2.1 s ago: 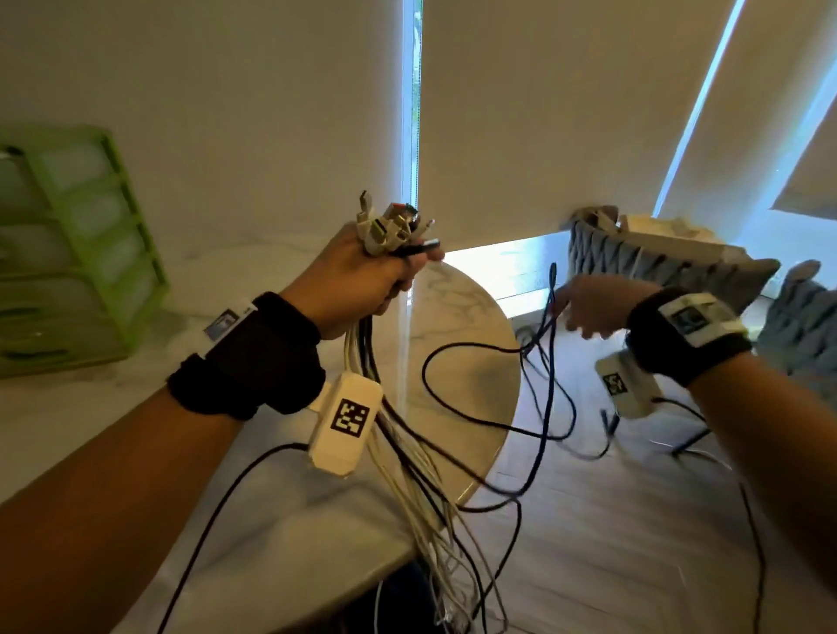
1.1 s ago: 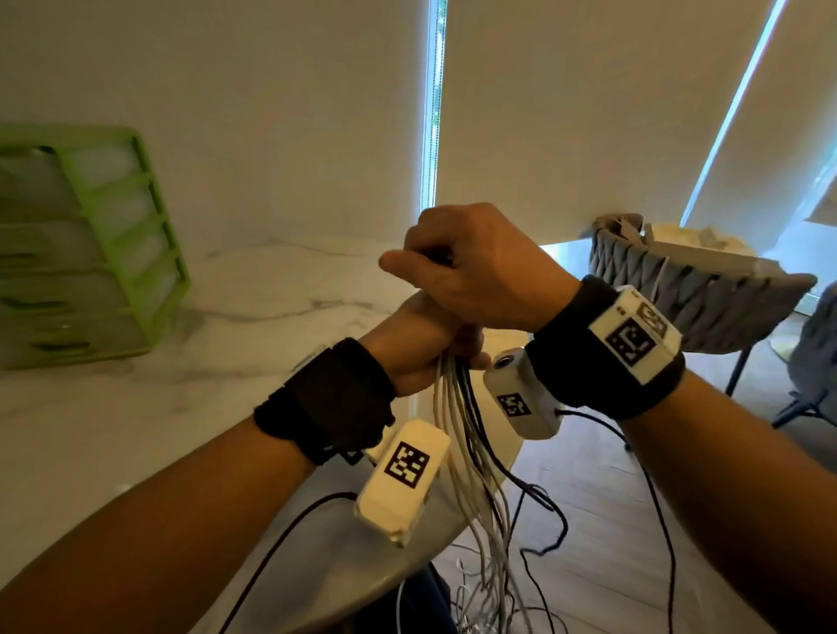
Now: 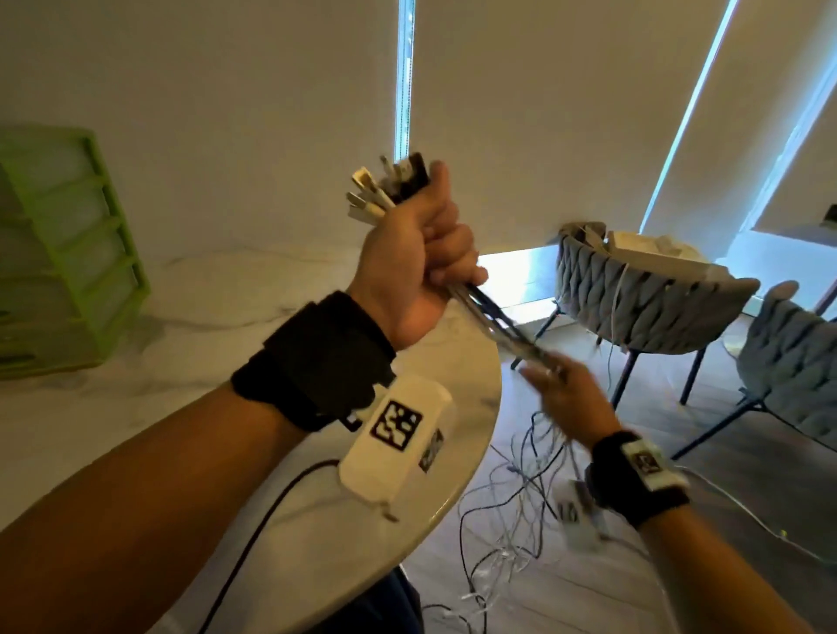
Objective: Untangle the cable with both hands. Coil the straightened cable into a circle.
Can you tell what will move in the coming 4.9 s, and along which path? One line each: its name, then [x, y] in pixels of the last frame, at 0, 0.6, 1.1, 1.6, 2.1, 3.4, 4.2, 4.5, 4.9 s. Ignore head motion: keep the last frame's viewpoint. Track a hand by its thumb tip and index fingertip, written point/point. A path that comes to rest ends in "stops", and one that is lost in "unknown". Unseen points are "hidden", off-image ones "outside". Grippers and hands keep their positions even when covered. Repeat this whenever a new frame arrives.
bundle of black and white cables: [494, 324] [463, 346] [440, 370] [441, 338] [446, 260] [429, 340] [285, 304] [212, 296] [149, 314]
left hand: [444, 168]/[425, 239] [433, 216]/[412, 242] [522, 336]/[517, 305] [507, 316]/[490, 311] [518, 152]/[519, 159] [403, 170]/[394, 195] [241, 322]/[246, 316] [260, 316]/[257, 313] [163, 249]/[164, 277]
right hand: [524, 373]/[529, 382] [541, 376]/[556, 389] [490, 322]/[479, 323] [486, 301]/[497, 255] [512, 338]/[521, 363] [545, 334]/[534, 329] [300, 297]/[317, 323] [223, 301]/[253, 315] [163, 236]/[197, 253]

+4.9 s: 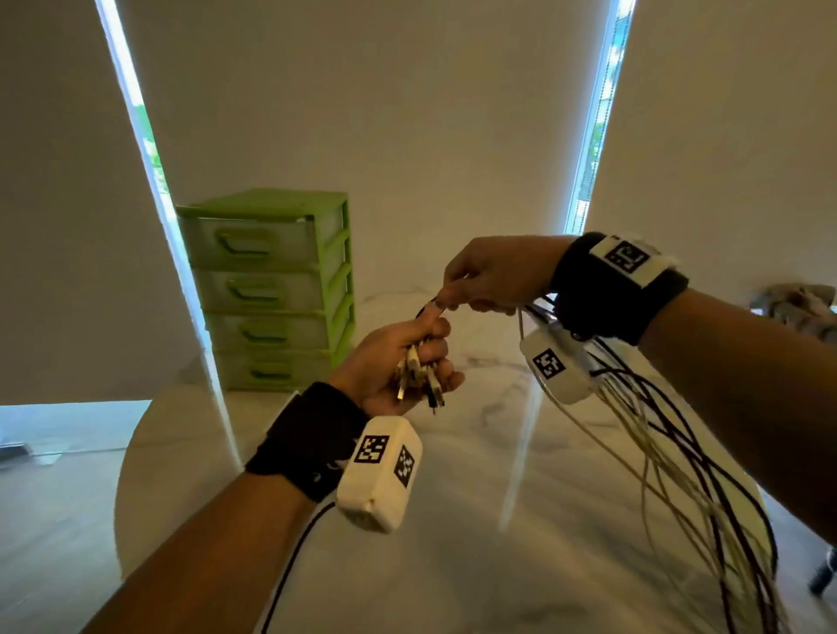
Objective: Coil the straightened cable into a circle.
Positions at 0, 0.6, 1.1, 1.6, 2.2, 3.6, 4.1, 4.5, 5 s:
bundle of black and white cables: [418, 366] [380, 353] [367, 362] [377, 368] [374, 371] [404, 362] [470, 362] [459, 339] [445, 313]
left hand: [443, 309]/[441, 336] [385, 329]/[403, 340] [387, 343]/[401, 339] [396, 345]/[397, 345] [391, 330]/[399, 340] [430, 347]/[448, 360] unknown
right hand: [437, 296]/[458, 312] [386, 359]/[391, 345] [367, 405]/[377, 364] [367, 358]/[368, 334] [360, 402]/[365, 356] [412, 308]/[408, 315] [340, 324]/[352, 343] [367, 296]/[366, 311] [455, 329]/[466, 330]

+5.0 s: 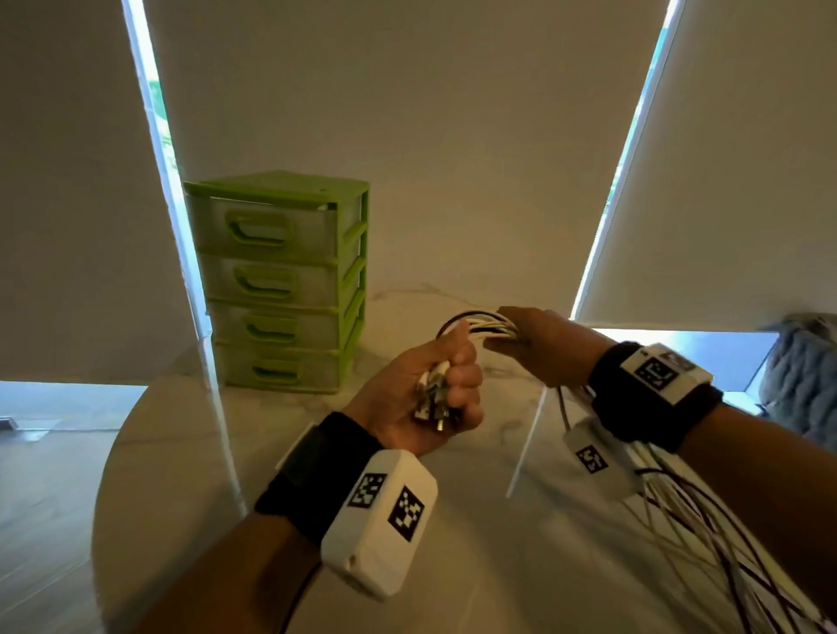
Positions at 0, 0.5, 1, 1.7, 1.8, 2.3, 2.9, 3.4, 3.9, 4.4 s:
bundle of black and white cables: [477, 323] [486, 364] [533, 427] [477, 385] [479, 404] [477, 417] [468, 381] [507, 410] [498, 420] [490, 412]
left hand: [474, 323]/[466, 356] [424, 333]/[451, 292] [430, 355]/[434, 335] [401, 328]/[430, 304] [392, 329]/[420, 307] [442, 382]/[479, 377] [471, 338]/[500, 374] [491, 372]/[508, 383] [488, 397]/[504, 395] [479, 381]/[519, 379]
right hand: [481, 339]/[494, 342] [487, 412]/[505, 418] [448, 372]/[419, 290] [475, 416]/[492, 429] [487, 443]/[501, 454] [498, 424]/[509, 437] [470, 351]/[460, 336] [458, 336]/[459, 370] [465, 320]/[469, 360] [471, 316]/[456, 353]

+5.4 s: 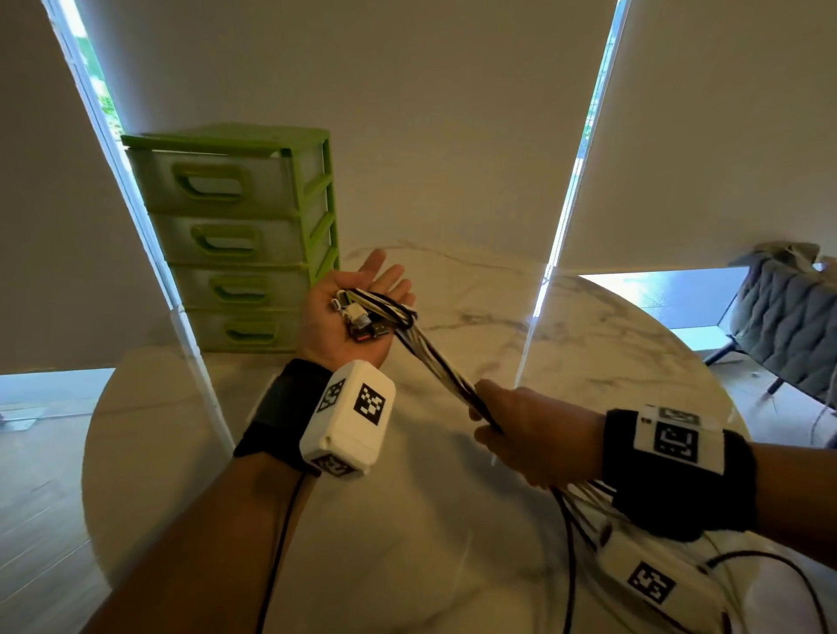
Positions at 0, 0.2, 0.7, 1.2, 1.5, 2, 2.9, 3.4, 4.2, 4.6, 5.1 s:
bundle of black and white cables: [432, 356] [420, 348] [418, 342] [442, 337] [457, 349] [450, 332] [434, 312] [433, 308] [411, 314] [406, 322] [418, 350]
left hand: [369, 276]/[395, 253] [370, 277]/[396, 262] [432, 309]/[453, 330] [425, 263]/[470, 313] [435, 262]/[498, 319] [456, 311]/[484, 310] [421, 276]/[474, 259] [420, 276]/[482, 260] [420, 268]/[428, 240] [426, 272]/[432, 287] [445, 307]/[462, 332]
right hand: [466, 425]/[469, 419] [476, 394]/[477, 387] [416, 313]/[418, 327] [419, 277]/[390, 247] [426, 263]/[394, 257] [457, 249]/[434, 298] [471, 302]/[450, 305] [471, 343]/[477, 353] [455, 388]/[457, 391] [446, 364]/[445, 366] [424, 337]/[433, 323]

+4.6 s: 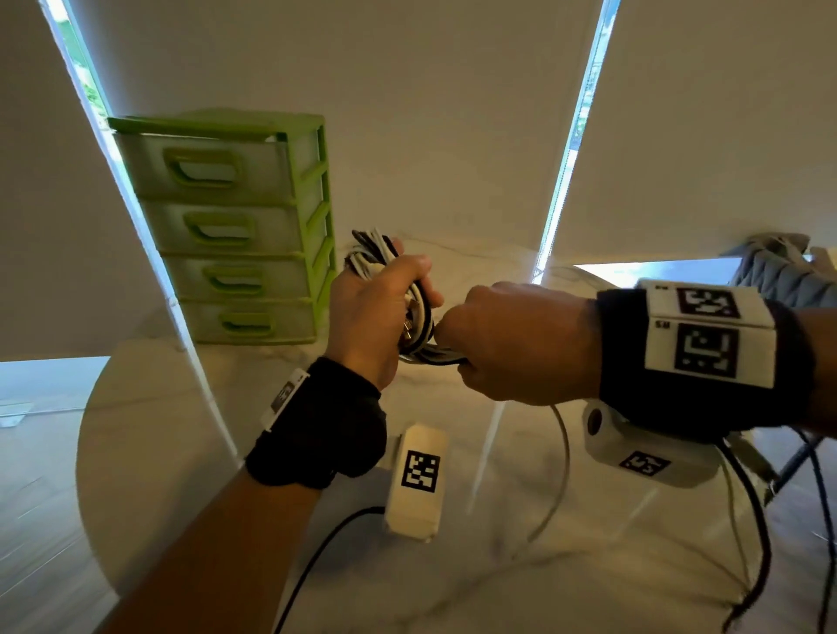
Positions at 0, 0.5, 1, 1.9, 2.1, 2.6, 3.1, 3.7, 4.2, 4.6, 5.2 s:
bundle of black and white cables: [408, 311] [420, 339] [435, 341] [476, 354] [473, 355] [472, 347] [463, 339] [430, 307] [402, 298] [382, 302] [361, 286]
left hand: [428, 259]/[434, 275] [447, 296]/[463, 321] [457, 284]/[499, 332] [401, 235]/[540, 327] [476, 286]/[523, 329] [480, 307]/[507, 319] [472, 298]/[526, 293] [424, 270]/[479, 259] [382, 258]/[425, 241] [366, 253]/[392, 247] [345, 232]/[391, 237]
right hand: [449, 353]/[448, 355] [428, 325]/[436, 311] [408, 306]/[416, 295] [465, 268]/[431, 272] [453, 268]/[431, 280] [497, 256]/[463, 299] [470, 219]/[459, 291] [471, 258]/[449, 299] [459, 292]/[425, 337] [432, 410]/[432, 420] [533, 373]/[541, 384]

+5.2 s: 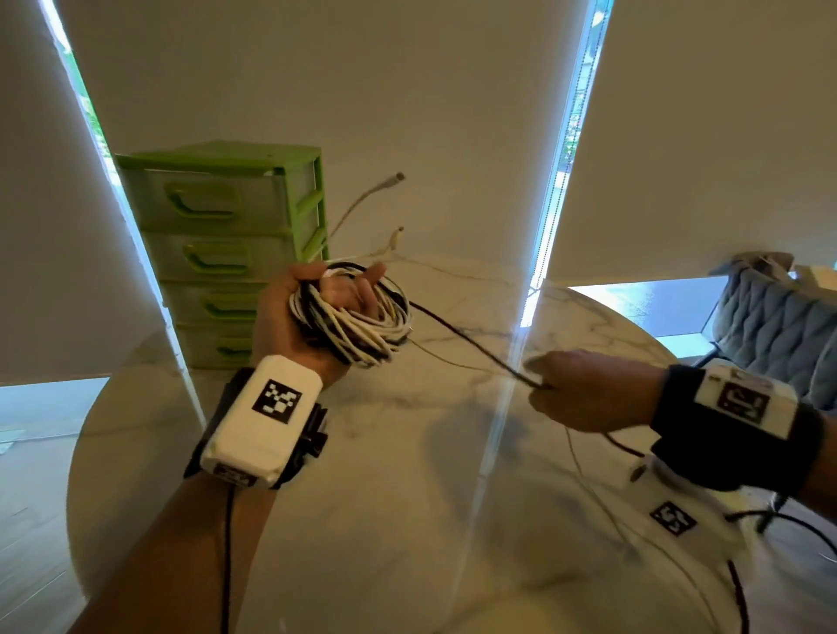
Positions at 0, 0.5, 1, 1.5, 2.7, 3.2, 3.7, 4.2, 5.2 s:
bundle of black and white cables: [353, 314] [403, 338] [381, 326] [372, 328] [428, 378] [458, 390] [457, 391] [434, 361] [359, 312]
left hand: [338, 264]/[383, 265] [407, 294]/[465, 300] [373, 277]/[411, 280] [344, 277]/[368, 275] [463, 348]/[461, 359] [456, 293]/[513, 375] [459, 357]/[512, 371] [434, 322]/[488, 330] [336, 275]/[371, 261]
right hand: [523, 396]/[531, 407] [476, 344]/[464, 345] [457, 380]/[447, 403] [454, 408]/[457, 419] [438, 374]/[433, 384] [451, 324]/[448, 316] [462, 320]/[445, 329] [483, 314]/[482, 351] [413, 376]/[397, 424]

